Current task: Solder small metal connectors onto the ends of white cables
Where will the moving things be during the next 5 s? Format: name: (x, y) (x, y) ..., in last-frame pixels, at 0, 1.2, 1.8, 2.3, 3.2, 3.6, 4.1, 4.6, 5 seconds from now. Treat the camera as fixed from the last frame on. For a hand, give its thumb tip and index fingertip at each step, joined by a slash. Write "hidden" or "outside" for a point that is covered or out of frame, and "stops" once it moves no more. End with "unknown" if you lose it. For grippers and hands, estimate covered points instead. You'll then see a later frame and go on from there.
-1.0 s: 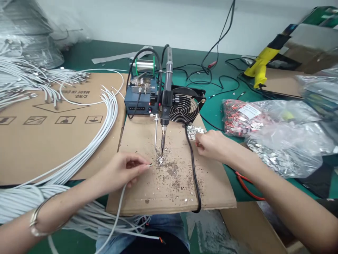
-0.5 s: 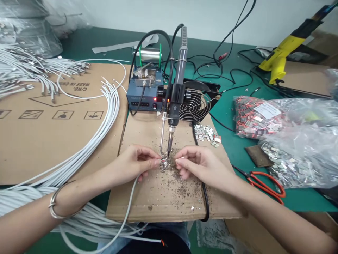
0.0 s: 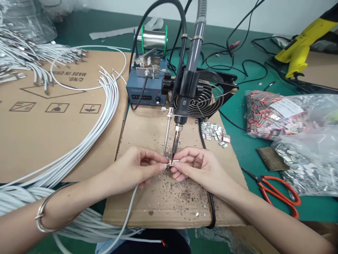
white cable: (127, 219) (131, 213) (131, 213) (129, 214) (128, 215) stops

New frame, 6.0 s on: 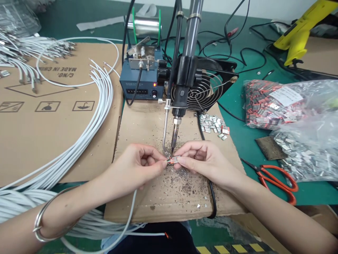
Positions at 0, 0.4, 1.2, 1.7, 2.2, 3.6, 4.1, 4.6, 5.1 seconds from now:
white cable: (130, 217) (132, 229) hidden hidden hidden hidden hidden hidden hidden
small metal connector with orange insert: (175, 160) (179, 170) hidden hidden hidden hidden hidden hidden hidden
white cable: hidden hidden hidden (31, 163) hidden outside outside outside outside
small metal connector with orange insert: hidden hidden hidden (231, 136) (243, 211) (182, 251) hidden hidden hidden
left hand: (170, 164)/(168, 170) (174, 179)/(171, 185) unknown
right hand: (173, 163)/(175, 160) (178, 175)/(177, 174) (223, 132)/(222, 131) (237, 140)/(227, 138) (236, 217)/(227, 208) outside outside outside outside

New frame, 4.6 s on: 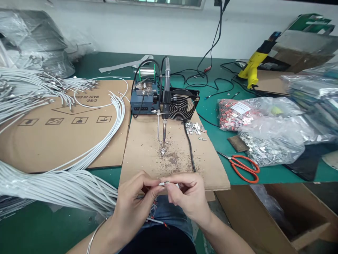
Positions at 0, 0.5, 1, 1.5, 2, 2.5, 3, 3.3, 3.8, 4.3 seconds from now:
white cable: (154, 199) (151, 201) (152, 205) (153, 200) (152, 197) (129, 202) (131, 179) (133, 174) (133, 173) (134, 172)
small metal connector with orange insert: hidden hidden (175, 187) (188, 175) (182, 169) (177, 165) (167, 146) stops
left hand: (158, 185)/(161, 192) (160, 186)/(159, 193) (164, 193)/(162, 208) (163, 191)/(166, 197) (161, 186)/(166, 192) (160, 171)/(157, 170) (161, 149)/(160, 153) stops
right hand: (161, 187)/(157, 189) (163, 184)/(153, 189) (163, 196)/(164, 197) (181, 168)/(188, 179) (164, 184)/(168, 188) (171, 167)/(170, 167) (163, 148)/(164, 147) (165, 147)/(165, 146) stops

